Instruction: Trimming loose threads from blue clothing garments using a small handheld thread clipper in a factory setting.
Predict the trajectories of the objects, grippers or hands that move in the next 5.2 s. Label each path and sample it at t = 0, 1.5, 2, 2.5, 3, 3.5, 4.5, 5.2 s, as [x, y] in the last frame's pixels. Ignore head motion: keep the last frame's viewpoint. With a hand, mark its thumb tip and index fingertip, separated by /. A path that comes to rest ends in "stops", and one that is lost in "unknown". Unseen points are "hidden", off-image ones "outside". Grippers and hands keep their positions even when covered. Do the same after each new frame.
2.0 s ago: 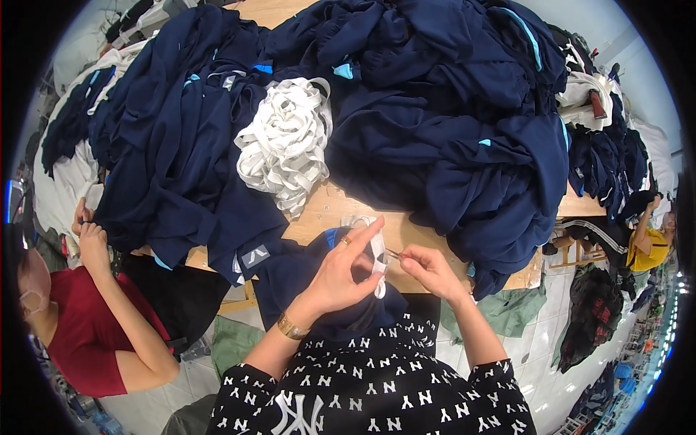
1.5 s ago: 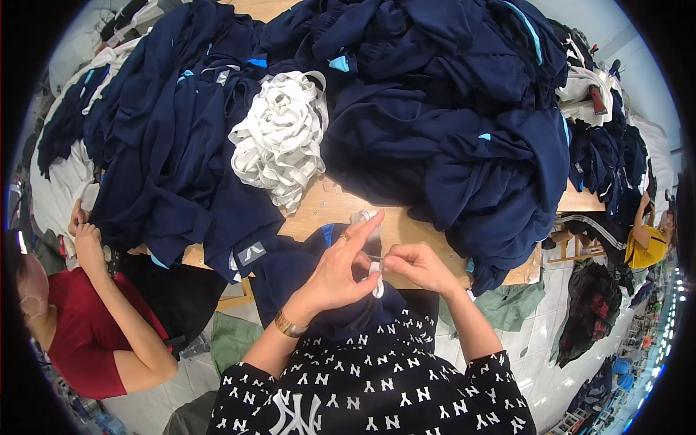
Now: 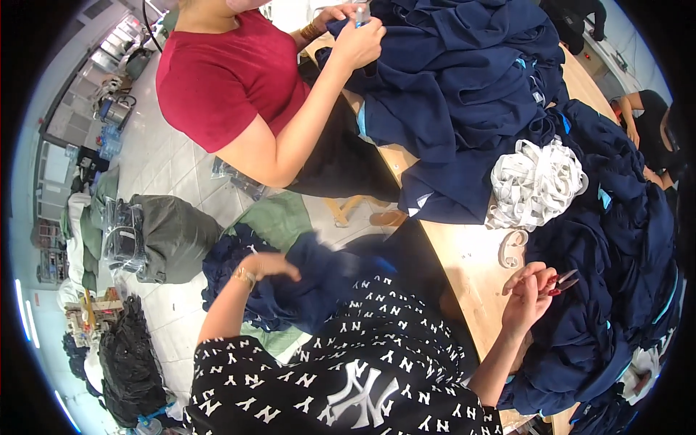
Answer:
red-handled thread clipper: [559, 284] [563, 400] [548, 370] [519, 320] [514, 330] [519, 346] [485, 328] [507, 297]
navy garment with blue stripe and logo: hidden [574, 335] [556, 273] [491, 270] [494, 272] [500, 276] [491, 287] [484, 282]
left hand: [298, 276]/[295, 279] [568, 305]/[576, 295] [500, 196]/[507, 177] [502, 153]/[509, 138] [458, 205]/[450, 206] [494, 216]/[495, 207] [512, 260]/[521, 250] [483, 252]/[496, 238]
right hand: [530, 276]/[536, 284] [568, 382]/[563, 390] [634, 345]/[630, 349] [507, 297]/[510, 305] [510, 308]/[512, 326] [521, 328]/[525, 334] [491, 317]/[493, 329] [500, 293]/[504, 304]

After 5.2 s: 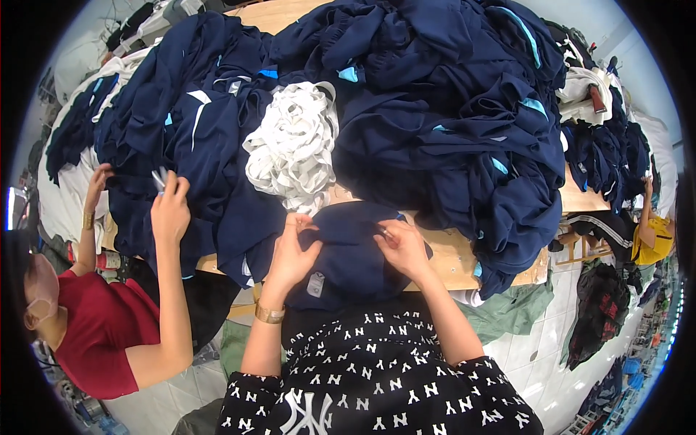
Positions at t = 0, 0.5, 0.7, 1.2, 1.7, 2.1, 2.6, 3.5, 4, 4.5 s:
red-handled thread clipper: [387, 235] [428, 226] [409, 233] [415, 220] [418, 230] [411, 231] [398, 255] [410, 222] [387, 277] [376, 255]
navy garment with blue stripe and logo: [350, 256] [362, 258] [360, 257] [359, 257] [367, 259] [369, 259] [369, 261] [348, 257] [350, 259] [351, 264]
left hand: [320, 243]/[313, 223] [359, 257]/[355, 242] [357, 256]/[348, 244] [370, 261]/[356, 219] [375, 243]/[375, 236] [364, 243]/[366, 239] [367, 241]/[368, 237] [274, 201]/[274, 195] [349, 258]/[337, 241] [360, 260]/[343, 248]
right hand: [378, 240]/[391, 242] [397, 234]/[418, 246] [385, 232]/[395, 233] [377, 226]/[402, 240] [382, 229]/[391, 235] [412, 238]/[417, 248] [389, 259]/[408, 261] [392, 233]/[413, 230] [390, 270]/[391, 262] [368, 251]/[379, 241]

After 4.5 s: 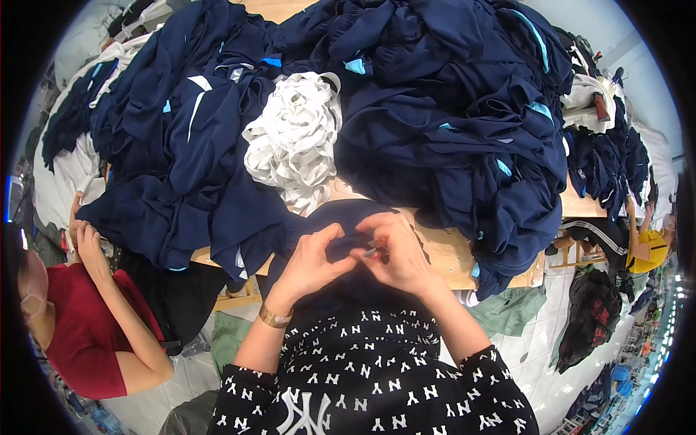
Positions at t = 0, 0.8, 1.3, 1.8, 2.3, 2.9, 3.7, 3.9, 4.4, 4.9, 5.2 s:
red-handled thread clipper: [374, 252] [399, 207] [430, 199] [386, 239] [380, 236] [378, 236] [437, 237] [483, 241] [480, 262] [450, 242] [376, 189]
navy garment with blue stripe and logo: [348, 261] [352, 254] [360, 255] [356, 257] [354, 256] [354, 257] [355, 251] [370, 245] [386, 245] [358, 245] [349, 257]
left hand: [357, 257]/[340, 244] [358, 253]/[342, 237] [362, 234]/[362, 226] [359, 222]/[355, 219] [360, 223]/[353, 221] [362, 223]/[354, 222] [328, 238]/[317, 203] [333, 224]/[326, 195] [338, 216]/[349, 188] [297, 181]/[327, 190] [345, 241]/[344, 212]
right hand: [366, 248]/[378, 238] [376, 225]/[392, 215] [402, 212]/[416, 218] [383, 246]/[403, 246] [374, 246]/[400, 246] [372, 247]/[399, 243] [409, 225]/[429, 222] [448, 228]/[472, 231] [460, 244]/[481, 251] [428, 242]/[444, 231] [358, 208]/[372, 190]

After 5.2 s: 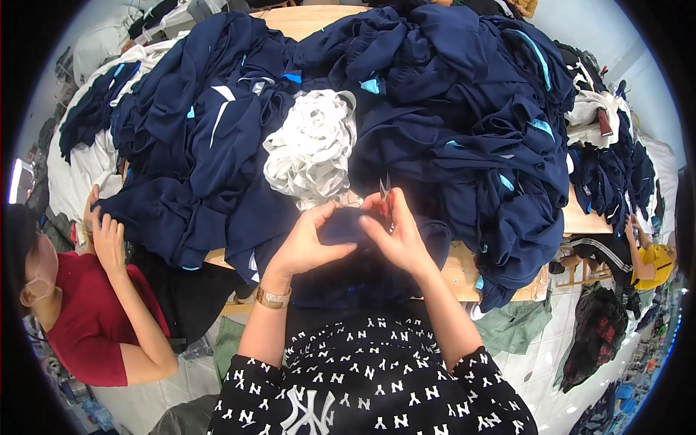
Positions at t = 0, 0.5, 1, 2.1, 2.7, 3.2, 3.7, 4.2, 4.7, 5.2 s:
red-handled thread clipper: [386, 201] [382, 206] [368, 209] [362, 217] [355, 232] [360, 235] [360, 240] [360, 239] [357, 243] [356, 244]
left hand: [356, 248]/[356, 221] [349, 241]/[347, 219] [359, 246]/[342, 213] [323, 227]/[322, 224] [328, 235]/[324, 233] [331, 240]/[326, 239] unknown
right hand: [369, 218]/[382, 202] [359, 217]/[375, 207] [353, 222]/[368, 212] [359, 223]/[373, 222] [354, 240]/[379, 231] [358, 246]/[382, 234] [360, 251]/[384, 239] [359, 252]/[382, 241] [357, 254]/[376, 242] [357, 254]/[375, 243]

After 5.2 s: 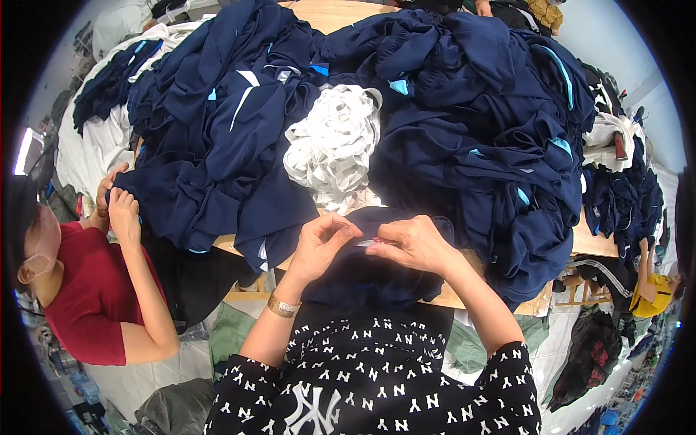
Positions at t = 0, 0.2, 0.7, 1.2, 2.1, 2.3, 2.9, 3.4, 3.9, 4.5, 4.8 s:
red-handled thread clipper: [372, 241] [376, 239] [377, 240] [391, 218] [433, 218] [380, 240] [384, 248] [434, 255] [426, 235] [426, 235] [397, 226]
navy garment with blue stripe and logo: [368, 264] [368, 263] [369, 263] [369, 258] [384, 254] [384, 260] [382, 261] [390, 254] [387, 246] [382, 246] [381, 248]
left hand: [352, 229]/[353, 234] [351, 227]/[351, 233] [351, 229]/[353, 234] [341, 212]/[347, 220] [356, 219]/[372, 215] [362, 227]/[374, 232] [357, 229]/[373, 231] [369, 224]/[383, 226] [374, 242]/[384, 226] [338, 212]/[350, 207] [347, 212]/[358, 207]
right hand: [372, 252]/[390, 243] [375, 250]/[395, 241] [376, 250]/[393, 241] [378, 235]/[393, 221] [408, 215]/[421, 208] [388, 239]/[393, 227] [382, 240]/[387, 219] [412, 242]/[412, 241] [403, 218]/[400, 219] [415, 243]/[406, 246] [386, 235]/[410, 233]

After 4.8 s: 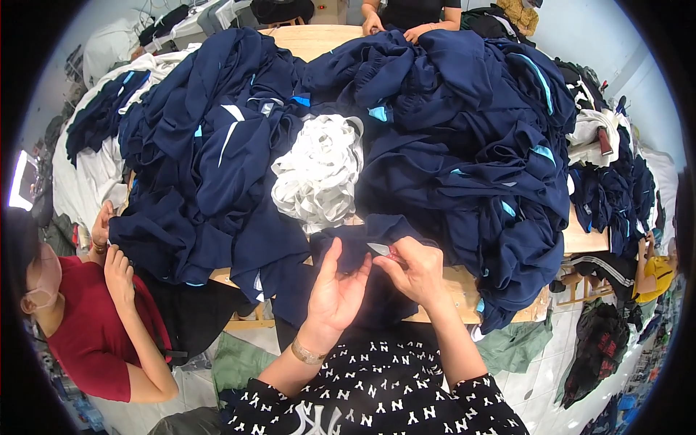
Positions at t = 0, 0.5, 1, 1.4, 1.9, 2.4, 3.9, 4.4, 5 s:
red-handled thread clipper: [384, 251] [380, 249] [386, 262] [410, 266] [393, 254] [390, 254] [422, 256] [421, 265] [387, 259]
left hand: [335, 242]/[345, 237] [343, 247]/[356, 240] [355, 252]/[361, 253] [342, 246]/[353, 244] [348, 251]/[360, 248] [352, 253]/[363, 247] [341, 249]/[362, 246] [338, 248]/[360, 245] [342, 253]/[363, 254]
right hand: [374, 261]/[398, 257] [371, 261]/[397, 256] [377, 252]/[378, 239] [386, 272]/[399, 268] [381, 261]/[405, 260] [381, 264]/[405, 259] [396, 250]/[397, 248] [398, 257]/[398, 255] [380, 269]/[403, 264]

